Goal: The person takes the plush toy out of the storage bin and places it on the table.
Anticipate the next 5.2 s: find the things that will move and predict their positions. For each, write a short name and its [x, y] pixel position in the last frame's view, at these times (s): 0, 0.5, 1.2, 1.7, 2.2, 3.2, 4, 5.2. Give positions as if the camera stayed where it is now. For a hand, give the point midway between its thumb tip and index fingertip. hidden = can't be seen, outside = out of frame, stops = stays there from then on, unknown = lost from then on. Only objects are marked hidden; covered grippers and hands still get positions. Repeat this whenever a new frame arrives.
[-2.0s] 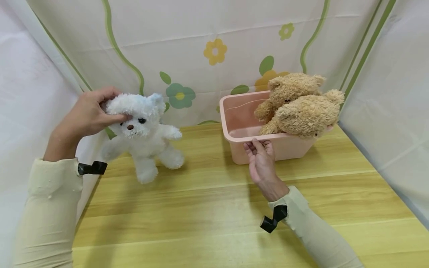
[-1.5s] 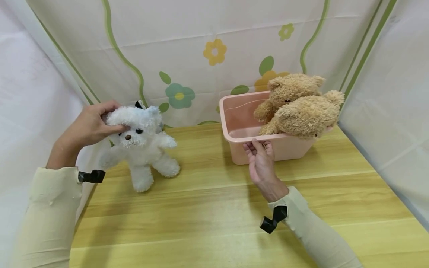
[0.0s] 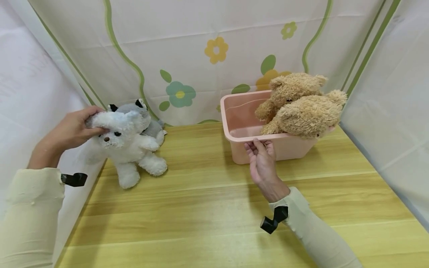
left hand: [104, 125] [113, 129] [114, 126] [117, 125] [118, 123] [158, 104] [202, 102] [280, 98]

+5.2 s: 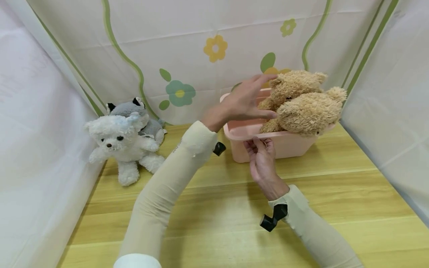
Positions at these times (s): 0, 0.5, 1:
left hand: [279, 95] [305, 102] [314, 107]

